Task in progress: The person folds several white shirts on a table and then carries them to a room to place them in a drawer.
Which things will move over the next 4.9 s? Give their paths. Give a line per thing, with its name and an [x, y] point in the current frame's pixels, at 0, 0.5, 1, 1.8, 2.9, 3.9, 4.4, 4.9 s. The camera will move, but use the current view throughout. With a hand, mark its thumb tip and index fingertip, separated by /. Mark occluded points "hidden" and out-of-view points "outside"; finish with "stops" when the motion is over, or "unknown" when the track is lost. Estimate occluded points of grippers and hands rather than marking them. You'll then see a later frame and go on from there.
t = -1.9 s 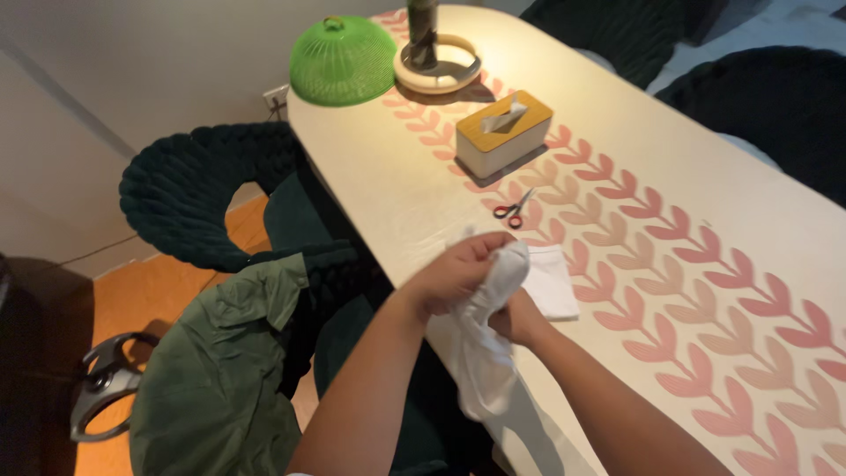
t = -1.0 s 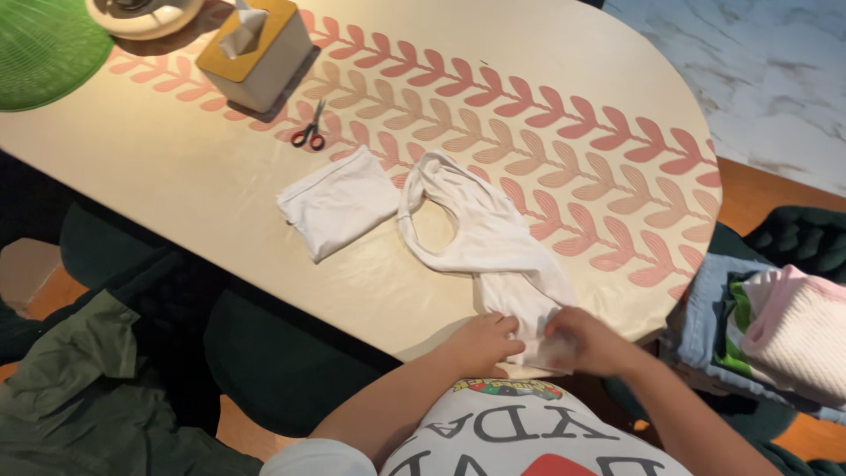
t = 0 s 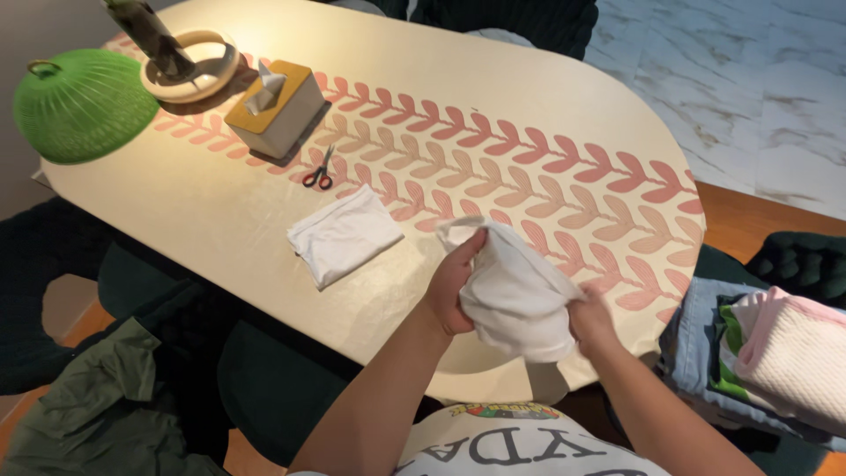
white tank top: [516, 294] [519, 321] [552, 287] [501, 286] [521, 220] [530, 171] [508, 247] [496, 281]
left hand: [482, 239]/[519, 247] [496, 281]/[517, 280] [453, 232]/[492, 231] [471, 275]/[471, 245] [393, 196]/[388, 183] [407, 236]/[396, 230] [410, 345]/[409, 337] [436, 255]/[441, 249]
right hand: [559, 300]/[557, 293] [540, 302]/[501, 296] [653, 275]/[622, 261] [513, 271]/[487, 279] [652, 249]/[661, 238] [678, 245]/[683, 235] [612, 343]/[608, 331] [516, 198]/[518, 195]

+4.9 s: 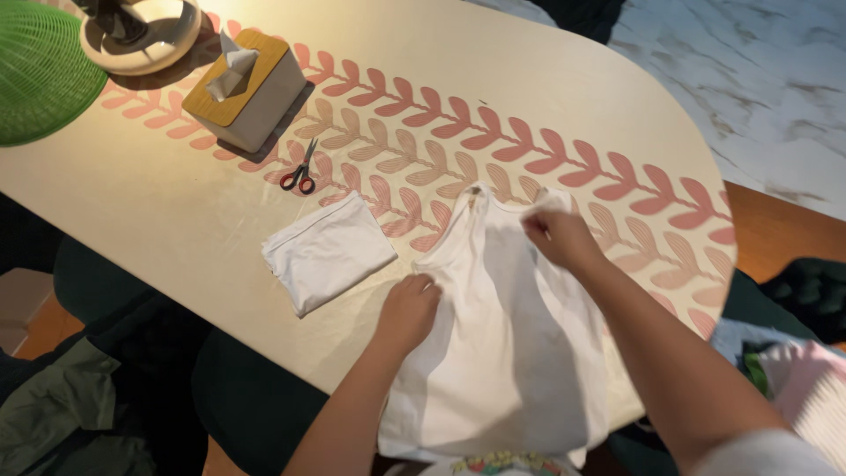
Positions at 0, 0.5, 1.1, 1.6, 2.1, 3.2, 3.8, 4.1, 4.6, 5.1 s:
white tank top: [500, 331] [489, 306] [480, 302] [480, 304] [483, 316] [550, 282] [556, 312] [605, 210] [514, 335] [510, 355]
left hand: [433, 300]/[438, 293] [431, 272]/[427, 262] [404, 279]/[398, 275] [412, 279]/[404, 280] [404, 275]/[398, 273] [384, 235]/[375, 218] [424, 200]/[393, 156] [422, 184]/[419, 140] [402, 383]/[411, 352] [473, 308]/[463, 284]
right hand: [528, 230]/[529, 224] [474, 180]/[481, 182] [482, 160]/[478, 169] [483, 161]/[474, 169] [505, 172]/[508, 157] [750, 247]/[777, 225] [750, 235]/[820, 191] [814, 247]/outside [618, 431]/[618, 408] [566, 318]/[575, 294]

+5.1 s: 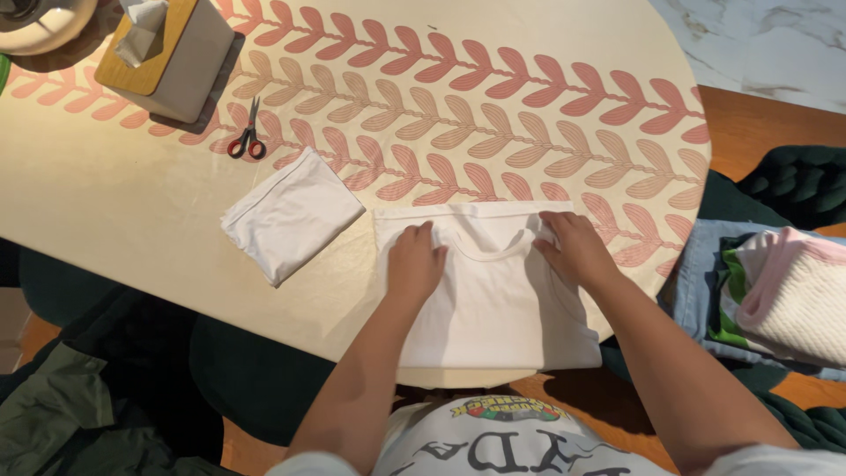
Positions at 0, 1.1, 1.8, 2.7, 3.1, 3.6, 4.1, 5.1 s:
white tank top: [486, 288] [491, 287] [465, 269] [470, 271] [439, 251] [429, 253] [435, 245] [424, 245]
left hand: [444, 248]/[430, 225] [431, 341]/[432, 295] [433, 324]/[445, 286] [480, 356]/[478, 355] [380, 287]/[379, 286] [392, 296]/[359, 288] [438, 336]/[394, 301] [357, 275]/[339, 259]
right hand: [538, 243]/[544, 216] [591, 252]/[593, 236] [536, 217]/[543, 219] [575, 244]/[566, 241] [468, 200]/[472, 181] [455, 199]/[454, 170] [397, 293]/[381, 262] [433, 182]/[437, 169]

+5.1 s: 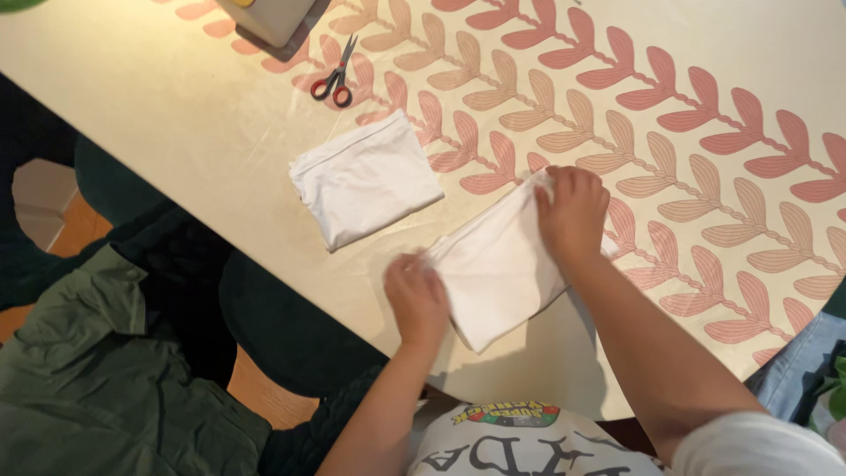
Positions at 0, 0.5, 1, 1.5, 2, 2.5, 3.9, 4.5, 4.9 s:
white tank top: [509, 260] [516, 258] [522, 260] [557, 276] [538, 323] [552, 295] [471, 268] [425, 263] [473, 294]
left hand: [426, 271]/[412, 250] [502, 305]/[482, 252] [497, 224]/[484, 197] [502, 287]/[510, 258] [488, 358]/[502, 348] [506, 272]/[498, 275] [408, 261]/[430, 258] [327, 223]/[295, 214] [337, 195]/[323, 193]
right hand: [537, 192]/[547, 179] [542, 231]/[554, 190] [558, 265]/[568, 271] [596, 318]/[607, 267] [567, 368]/[564, 347] [601, 289]/[598, 291] [492, 278]/[488, 230] [429, 278]/[441, 239] [480, 311]/[498, 269]

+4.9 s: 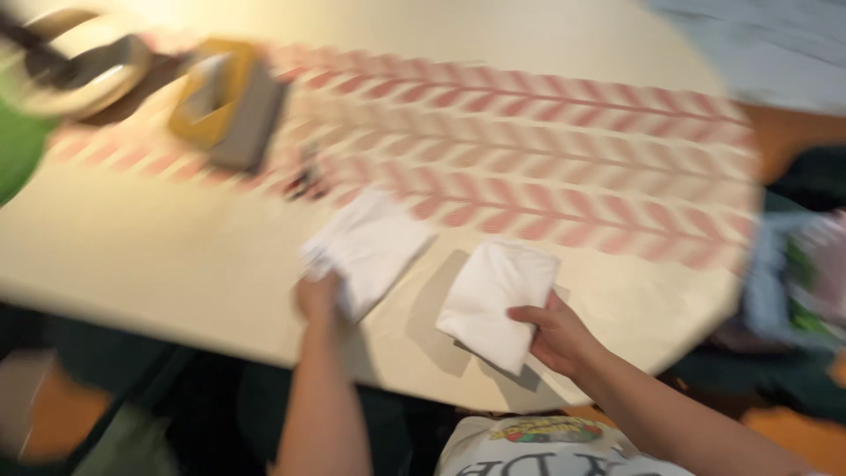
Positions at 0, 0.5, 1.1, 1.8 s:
white tank top: [498, 304] [822, 328] outside outside
folded white shirt: [368, 249] [575, 267] [845, 340] outside
left hand: [338, 274]/[323, 278] [578, 272]/[567, 244] outside/[841, 309] outside
right hand: [511, 314]/[509, 276] [838, 341]/[844, 321] outside outside

